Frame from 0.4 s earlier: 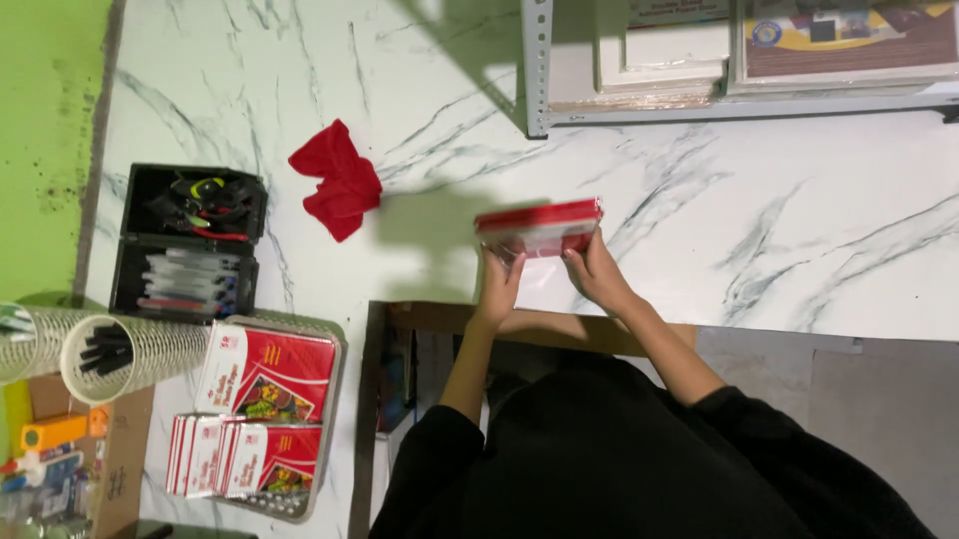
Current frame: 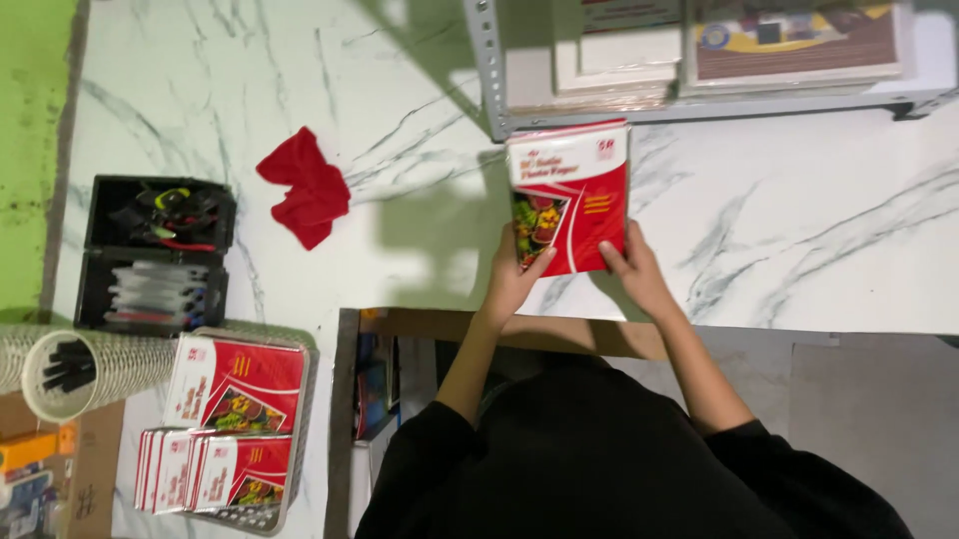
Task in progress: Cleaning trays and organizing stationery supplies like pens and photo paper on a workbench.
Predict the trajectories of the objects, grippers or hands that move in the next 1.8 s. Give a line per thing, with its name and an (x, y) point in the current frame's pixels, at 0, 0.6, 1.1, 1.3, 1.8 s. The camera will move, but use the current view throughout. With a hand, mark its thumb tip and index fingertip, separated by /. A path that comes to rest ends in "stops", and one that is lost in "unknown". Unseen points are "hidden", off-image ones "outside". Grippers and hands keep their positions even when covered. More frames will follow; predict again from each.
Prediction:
stack of red photo paper packs: (569, 199) outside outside outside outside
left hand: (550, 247)/(528, 221) outside outside outside outside
right hand: (604, 243)/(612, 222) outside outside outside outside

